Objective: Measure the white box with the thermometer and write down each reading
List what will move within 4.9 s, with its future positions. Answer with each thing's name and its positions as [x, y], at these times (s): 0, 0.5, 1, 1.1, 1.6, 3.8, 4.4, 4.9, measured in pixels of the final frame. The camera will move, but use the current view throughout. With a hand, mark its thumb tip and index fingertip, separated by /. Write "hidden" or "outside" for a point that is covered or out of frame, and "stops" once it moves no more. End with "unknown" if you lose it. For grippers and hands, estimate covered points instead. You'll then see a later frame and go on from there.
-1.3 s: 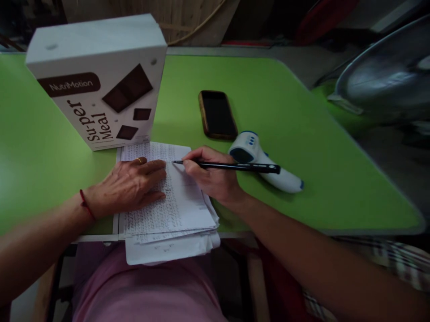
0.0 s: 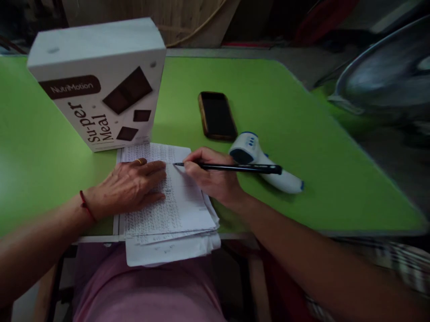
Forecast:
white Super Meal box: [105, 87] [105, 87] [105, 87] [105, 87] [105, 87] [114, 101] [129, 110] [132, 120]
white and blue infrared thermometer: [262, 161] [262, 161] [262, 161] [262, 161] [262, 161] hidden [163, 207] [154, 192]
black pen: [227, 167] [232, 163] [230, 164] [229, 164] [232, 164] [202, 175] stops
left hand: [160, 193]/[161, 178] [159, 194]/[161, 178] [160, 193]/[160, 178] [160, 193]/[160, 178] [160, 192]/[160, 178] [98, 131]/[92, 96] [104, 124]/[104, 114] [110, 129]/[109, 125]

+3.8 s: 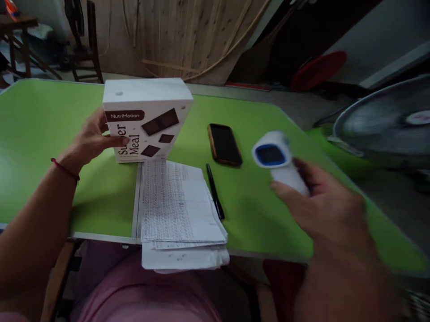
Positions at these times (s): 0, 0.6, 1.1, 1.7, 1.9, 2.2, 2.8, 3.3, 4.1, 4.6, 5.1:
white Super Meal box: [144, 122] [158, 130] [158, 138] [158, 138] [158, 138] [156, 128] [143, 123] [141, 119] stops
white and blue infrared thermometer: hidden [193, 204] [180, 196] [179, 195] [177, 195] [222, 190] [260, 185] [274, 188] [274, 188] [274, 188] [261, 186]
black pen: [215, 191] [215, 191] [215, 191] [215, 191] [215, 191] [215, 191] [215, 191] [218, 190] [245, 187] [244, 186] [296, 205]
left hand: [131, 144]/[128, 116] [142, 139]/[137, 131] [143, 143]/[138, 140] [142, 144]/[141, 139] [143, 144]/[141, 139] [140, 139]/[135, 126] [131, 147]/[128, 123] [158, 162]/[169, 149] [179, 220]/[175, 197] stops

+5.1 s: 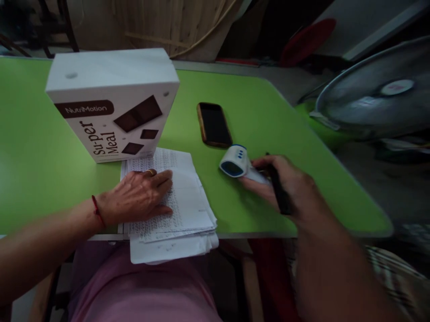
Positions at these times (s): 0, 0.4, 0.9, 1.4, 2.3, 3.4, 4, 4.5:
white and blue infrared thermometer: [246, 168] [200, 150] [204, 150] stops
black pen: [278, 186] [225, 166] [230, 175] [222, 174] [222, 175] [223, 174] stops
right hand: [238, 177]/[251, 169] [193, 156]/[204, 150] [188, 166]/[185, 165] [183, 168]/[181, 171] [183, 169]/[182, 172] [185, 168]/[185, 172] stops

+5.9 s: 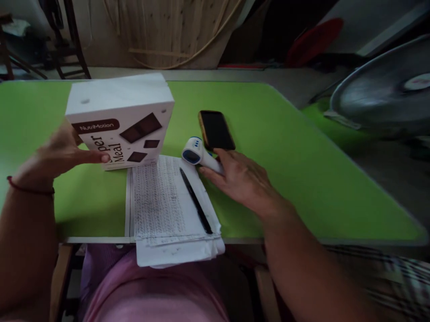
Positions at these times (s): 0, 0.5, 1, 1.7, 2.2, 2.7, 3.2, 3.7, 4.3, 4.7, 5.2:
white Super Meal box: [122, 123] [135, 116] [145, 127] [146, 127] [147, 127] [145, 127] [146, 126] [146, 126] [146, 125] [137, 120] [133, 118]
white and blue infrared thermometer: [204, 157] [201, 158] [216, 176] [162, 185] [163, 184] [163, 185] [164, 185] [165, 185] [166, 186] [216, 172] [205, 165]
left hand: [115, 158]/[113, 124] [128, 148]/[125, 127] [142, 164]/[134, 128] [142, 160]/[139, 147] [142, 161]/[139, 144] [141, 161]/[136, 130] [140, 163]/[135, 135] [139, 162]/[135, 136] [140, 162]/[135, 136] [133, 155]/[122, 126] [126, 154]/[110, 121]
right hand: [202, 169]/[209, 159] [196, 166]/[201, 161] [211, 181]/[197, 175] [160, 187]/[155, 183] [158, 189]/[154, 185] [157, 189]/[153, 193] [157, 189]/[153, 193] [157, 190]/[153, 193] [156, 190]/[153, 193] [203, 174]/[193, 179] [200, 172]/[204, 161]

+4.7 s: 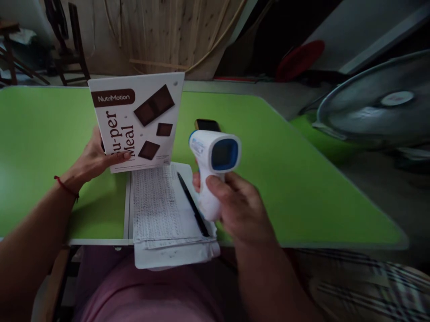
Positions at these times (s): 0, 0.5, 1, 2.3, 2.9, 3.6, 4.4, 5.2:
white and blue infrared thermometer: [212, 170] [203, 168] [210, 167] stops
black pen: [193, 205] [193, 205] [193, 205] [227, 185] [221, 187] stops
left hand: [133, 157]/[123, 129] [127, 156]/[111, 125] [117, 143]/[81, 89] [163, 214]/[166, 192] stops
right hand: [201, 177]/[191, 182] [198, 177]/[202, 166] [187, 188]/[190, 181] [190, 181]/[191, 181] [187, 181]/[189, 186] stops

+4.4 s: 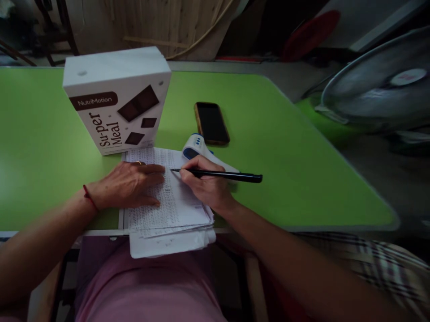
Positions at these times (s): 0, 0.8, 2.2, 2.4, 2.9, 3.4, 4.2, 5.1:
white Super Meal box: [120, 101] [120, 101] [120, 101] [120, 101] [120, 101] [120, 101] hidden [136, 133]
white and blue infrared thermometer: [207, 154] [207, 154] [207, 154] [207, 154] [207, 154] [207, 154] [201, 152] [216, 188]
black pen: [216, 174] [219, 174] [223, 172] [221, 172] [221, 172] [200, 188] [173, 190] [173, 190]
right hand: [182, 170]/[185, 174] [185, 168]/[186, 173] [187, 167]/[188, 173] [186, 167]/[187, 172] [186, 168]/[188, 173] [185, 172]/[173, 166] [200, 163]/[192, 152] [206, 208]/[191, 186]

